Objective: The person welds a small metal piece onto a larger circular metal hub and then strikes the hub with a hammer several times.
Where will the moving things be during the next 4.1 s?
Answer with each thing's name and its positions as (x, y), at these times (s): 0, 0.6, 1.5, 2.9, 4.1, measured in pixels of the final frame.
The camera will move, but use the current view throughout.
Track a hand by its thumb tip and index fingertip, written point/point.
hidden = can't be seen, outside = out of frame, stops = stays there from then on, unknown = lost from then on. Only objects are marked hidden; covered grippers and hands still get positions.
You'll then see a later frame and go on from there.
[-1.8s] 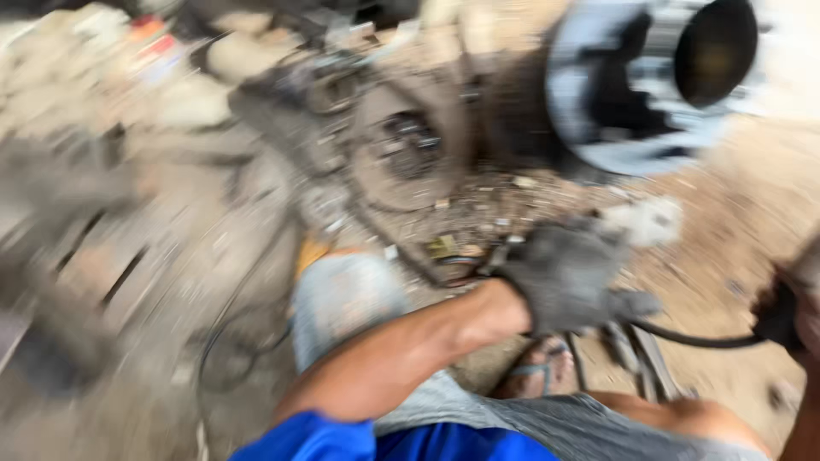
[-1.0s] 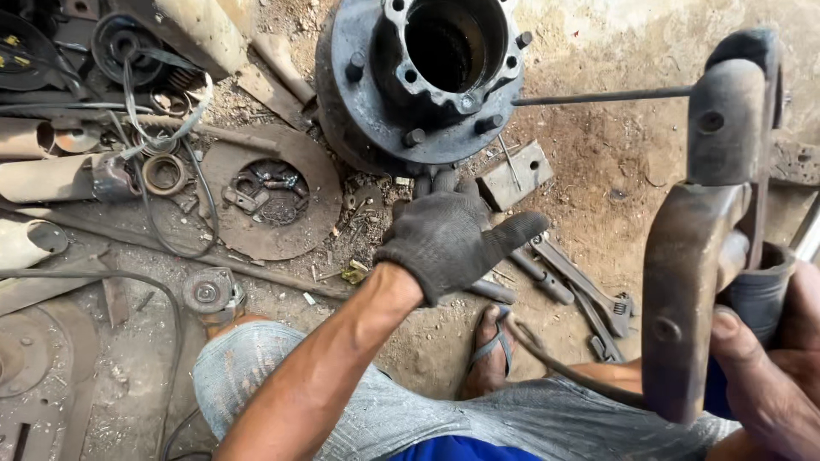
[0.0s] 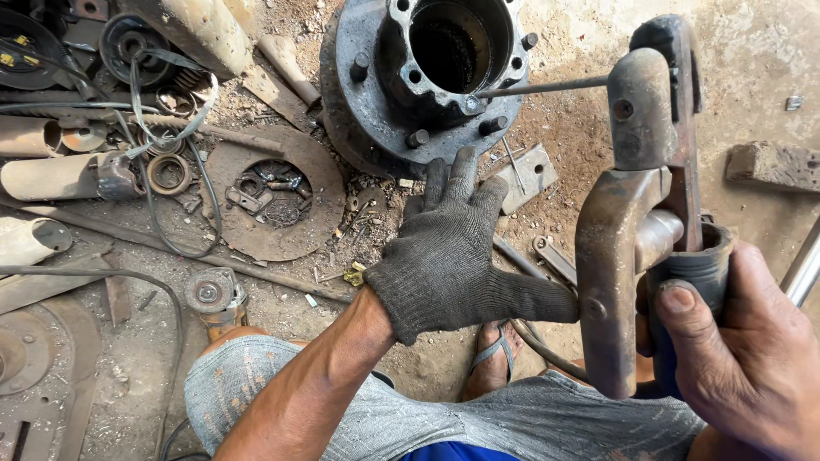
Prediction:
left hand: (563, 316)/(507, 180) (556, 312)/(501, 185) (562, 315)/(502, 187) (546, 315)/(474, 173) (547, 310)/(478, 169)
right hand: (675, 295)/(678, 291) (672, 300)/(675, 292) (665, 290)/(673, 278) (661, 301)/(671, 295) (655, 287)/(668, 285)

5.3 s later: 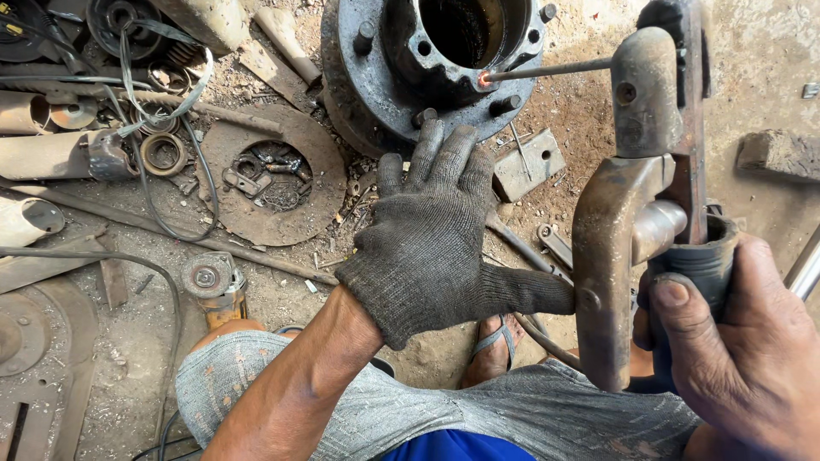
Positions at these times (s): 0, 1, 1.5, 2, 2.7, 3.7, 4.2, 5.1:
welding electrode holder with rod: (653, 215) (669, 212) (648, 216) (644, 216) (643, 216) (640, 217) (639, 220) (630, 217)
left hand: (558, 305)/(490, 151) (557, 305)/(483, 150) (553, 305)/(485, 149) (554, 306)/(482, 147) (551, 311)/(480, 192) (560, 296)/(473, 139) (562, 302)/(484, 140) (563, 298)/(496, 136)
right hand: (671, 287)/(688, 292) (686, 291)/(688, 264) (662, 291)/(672, 285) (660, 291)/(676, 290) (665, 286)/(671, 275) (655, 287)/(661, 289) (654, 287)/(665, 289) (653, 289)/(677, 299)

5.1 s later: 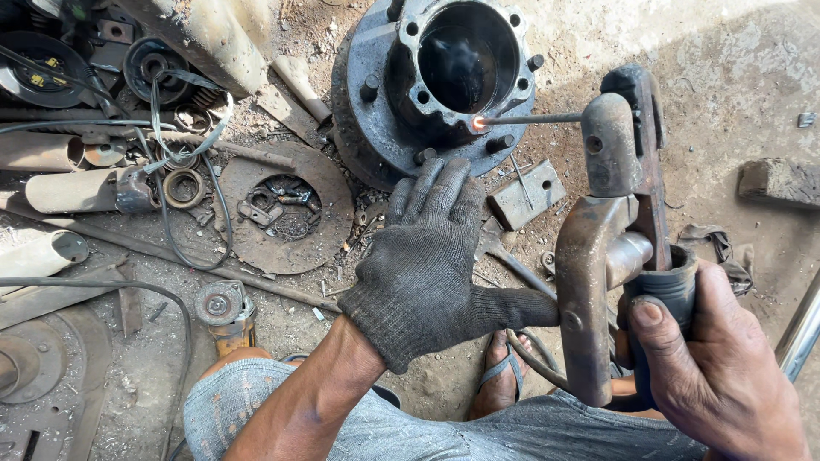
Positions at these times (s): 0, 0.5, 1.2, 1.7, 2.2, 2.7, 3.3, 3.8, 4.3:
left hand: (553, 324)/(488, 174) (546, 319)/(480, 186) (544, 312)/(503, 175) (554, 315)/(497, 169) (545, 322)/(482, 173) (540, 318)/(474, 178) (537, 318)/(473, 182) (545, 322)/(486, 177) (543, 322)/(481, 176)

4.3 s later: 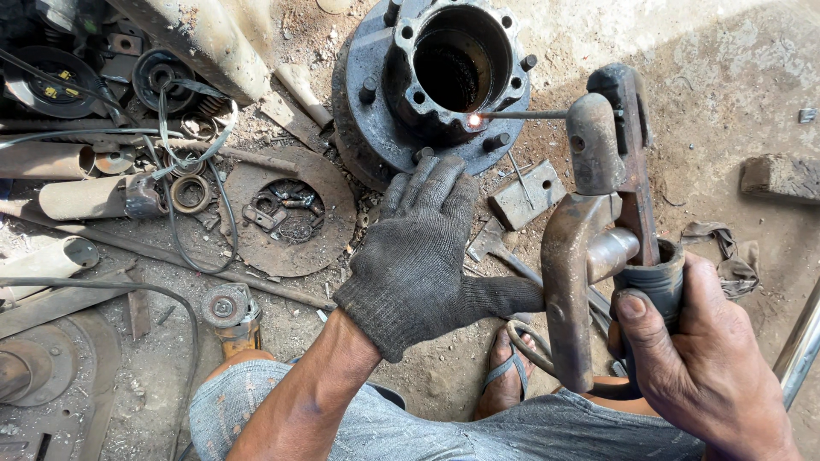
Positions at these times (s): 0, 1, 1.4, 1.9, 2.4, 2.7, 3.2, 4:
welding electrode holder with rod: (612, 243) (609, 239) (609, 241) (633, 235) (609, 242) (608, 242) (606, 242) (627, 238)
left hand: (538, 311)/(476, 172) (543, 306)/(488, 165) (534, 314)/(480, 261) (540, 317)/(498, 170) (542, 307)/(492, 156) (542, 306)/(499, 155) (534, 307)/(475, 169) (435, 283)/(414, 247)
right hand: (628, 308)/(661, 311) (625, 304)/(644, 293) (626, 302)/(638, 294) (641, 304)/(667, 287) (625, 306)/(652, 307) (624, 305)/(648, 300) (623, 304)/(644, 298) (643, 303)/(640, 277)

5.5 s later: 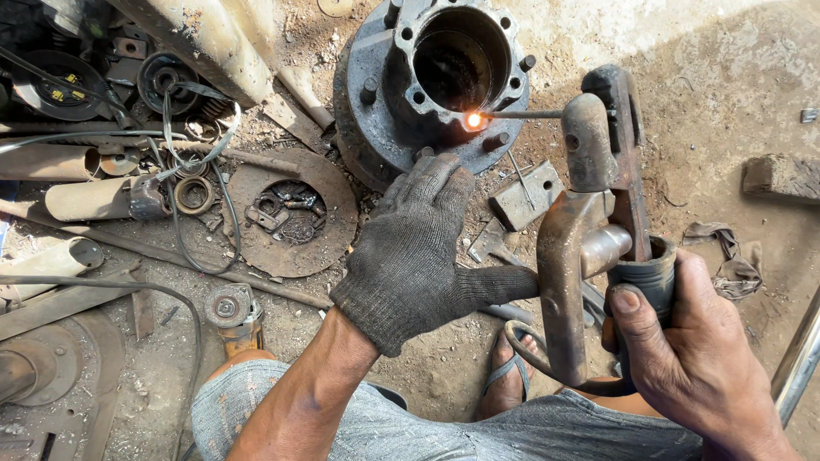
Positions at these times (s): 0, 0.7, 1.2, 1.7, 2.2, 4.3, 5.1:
welding electrode holder with rod: (607, 238) (605, 238) (603, 241) (601, 241) (600, 240) (744, 133) (716, 189)
left hand: (536, 293)/(490, 155) (539, 292)/(496, 150) (536, 297)/(494, 156) (538, 295)/(493, 156) (536, 296)/(494, 155) (180, 281)/(185, 285) (322, 169)/(314, 201)
right hand: (621, 302)/(650, 303) (618, 302)/(648, 303) (617, 305)/(646, 306) (617, 303)/(639, 295) (617, 302)/(647, 304) (673, 175)/(702, 161) (485, 312)/(479, 299)

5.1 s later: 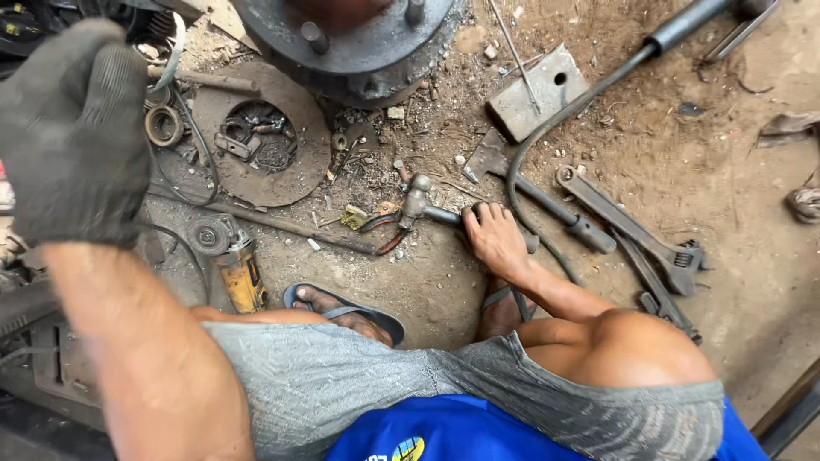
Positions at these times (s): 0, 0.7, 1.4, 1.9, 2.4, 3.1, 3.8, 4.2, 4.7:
ball-peen hammer with dark handle: (459, 220) hidden (75, 148) (64, 122) hidden hidden (220, 127) (134, 56) (295, 76)
left hand: (119, 50)/(115, 93) outside outside outside outside outside outside outside outside
right hand: (476, 236)/(471, 223) (531, 127)/(542, 172) (448, 86)/(492, 136) (446, 88)/(487, 135) (462, 141)/(487, 134) (445, 88)/(484, 147) (448, 79)/(490, 137) (454, 68)/(482, 116) (469, 56)/(509, 117)

